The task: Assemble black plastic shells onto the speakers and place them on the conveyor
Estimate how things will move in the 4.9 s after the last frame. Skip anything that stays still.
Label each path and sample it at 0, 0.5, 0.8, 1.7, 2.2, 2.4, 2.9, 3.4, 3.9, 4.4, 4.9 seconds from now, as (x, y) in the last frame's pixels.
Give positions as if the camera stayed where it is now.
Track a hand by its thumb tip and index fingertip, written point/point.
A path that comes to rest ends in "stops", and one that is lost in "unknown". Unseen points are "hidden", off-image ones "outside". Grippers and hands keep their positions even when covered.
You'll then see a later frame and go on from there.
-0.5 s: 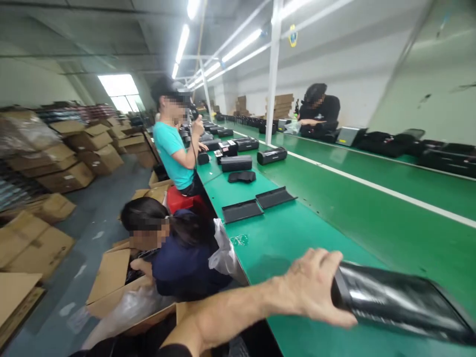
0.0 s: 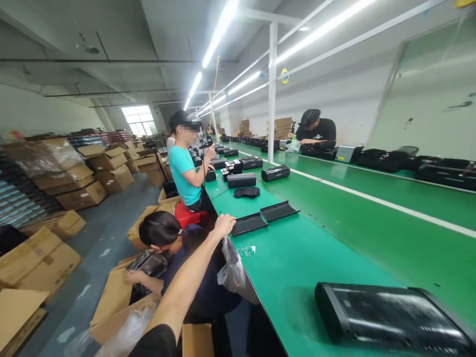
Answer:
curved black plastic shell: (248, 224) outside outside outside outside outside outside outside outside outside outside
left hand: (242, 218)/(238, 213) (259, 304)/(265, 311) outside outside outside outside outside outside outside outside outside

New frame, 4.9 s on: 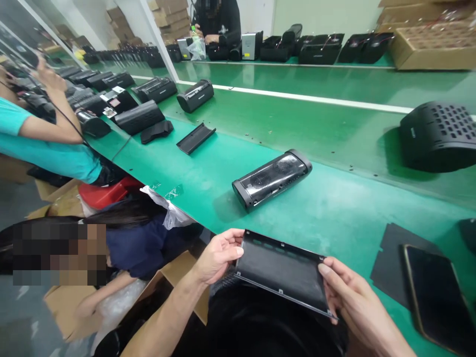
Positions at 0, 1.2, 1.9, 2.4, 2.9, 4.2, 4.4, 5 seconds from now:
black portable speaker: (272, 179) (272, 179) (272, 179) (272, 179) (272, 179) (281, 223) (273, 227) (274, 230)
curved black plastic shell: (283, 271) (267, 276) (274, 263) (284, 253) (229, 242) (235, 259) (233, 259) (244, 256)
left hand: (246, 251)/(248, 234) (225, 255)/(231, 240) (229, 244)/(234, 229) (232, 233)/(240, 211) (208, 261)/(222, 222) (229, 256)/(246, 222) (231, 262)/(249, 214) (238, 250)/(260, 216)
right hand: (318, 263)/(319, 271) (308, 271)/(303, 269) (325, 262)/(320, 263) (333, 255)/(333, 260) (283, 213)/(281, 215) (276, 231)/(274, 186) (274, 232)/(269, 186) (267, 232)/(271, 186)

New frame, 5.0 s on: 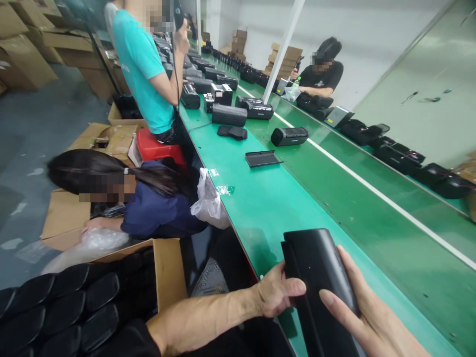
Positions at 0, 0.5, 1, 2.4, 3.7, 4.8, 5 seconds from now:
black portable speaker: (321, 290) (340, 291) (332, 270) (354, 315) (206, 303) (270, 291) (312, 297)
curved black plastic shell: (295, 296) (311, 304) (317, 287) (347, 319) (204, 311) (245, 273) (283, 287)
left hand: (307, 290)/(321, 269) (314, 270)/(321, 254) (316, 260)/(307, 239) (342, 269)/(318, 249) (198, 265)/(190, 253) (268, 306)/(262, 242) (305, 284)/(310, 264)
right hand: (326, 289)/(338, 248) (343, 291)/(348, 251) (328, 311)/(365, 298) (412, 340)/(382, 315) (234, 294)/(222, 288) (308, 347)/(315, 265) (309, 311)/(332, 268)

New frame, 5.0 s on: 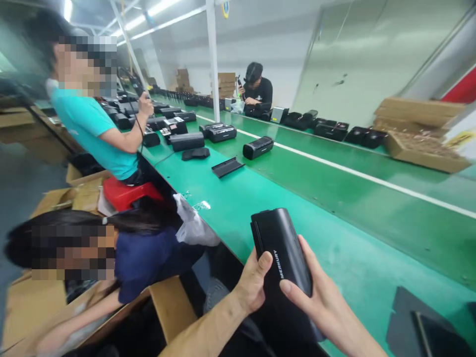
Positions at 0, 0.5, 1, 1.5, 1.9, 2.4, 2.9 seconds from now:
black portable speaker: (286, 266) (328, 261) (345, 239) (349, 241) stops
curved black plastic shell: (262, 268) (289, 263) (285, 256) (286, 262) (288, 283) (291, 303) (293, 301)
left hand: (271, 256)/(281, 240) (283, 241)/(305, 252) (270, 240)/(295, 246) (274, 258)/(293, 248) (263, 262)/(284, 261) (268, 269)/(267, 267) (271, 265)/(270, 264)
right hand: (284, 277)/(298, 237) (328, 248)/(325, 239) (332, 238)/(355, 222) (336, 260)/(343, 246) (313, 289)/(311, 298) (320, 309)/(317, 309) (322, 306)/(319, 306)

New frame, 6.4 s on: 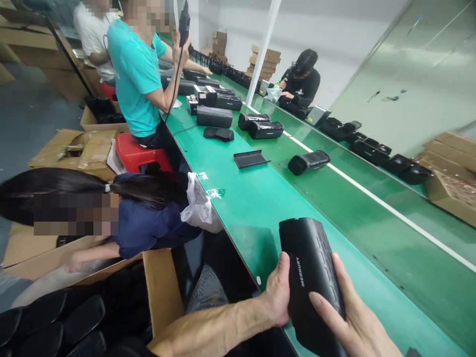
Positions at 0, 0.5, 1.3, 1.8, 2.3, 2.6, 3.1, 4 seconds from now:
black portable speaker: (312, 283) (322, 292) (332, 280) (330, 286) (324, 293) (321, 280) (332, 291) (325, 300)
curved black plastic shell: (287, 283) (296, 290) (326, 299) (328, 306) (329, 306) (329, 291) (329, 309) (323, 320)
left hand: (281, 252)/(306, 260) (292, 252)/(319, 265) (293, 257)/(295, 208) (308, 257)/(300, 227) (304, 263)/(285, 256) (295, 257)/(284, 260) (327, 292)/(303, 223) (303, 282)/(294, 240)
right hand: (314, 290)/(333, 258) (327, 292)/(346, 259) (359, 325)/(390, 301) (371, 321)/(377, 290) (369, 286)/(344, 270) (390, 285)/(362, 264) (346, 341)/(358, 274) (359, 333)/(362, 305)

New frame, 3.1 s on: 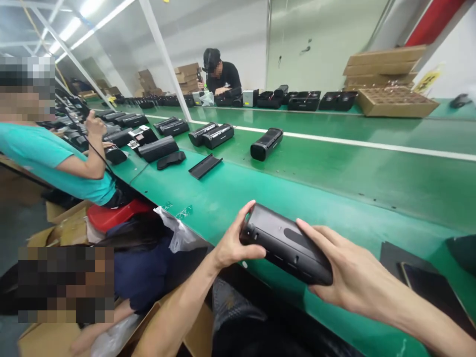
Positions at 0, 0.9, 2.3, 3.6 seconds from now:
black portable speaker: (286, 244) (294, 245) (291, 230) (291, 218)
curved black plastic shell: (281, 262) (291, 260) (289, 233) (291, 216)
left hand: (256, 252)/(245, 203) (259, 252)/(252, 219) (270, 210)/(264, 209) (264, 199)/(266, 204)
right hand: (311, 277)/(298, 218) (318, 264)/(321, 240) (318, 219)/(317, 218) (313, 215)/(304, 210)

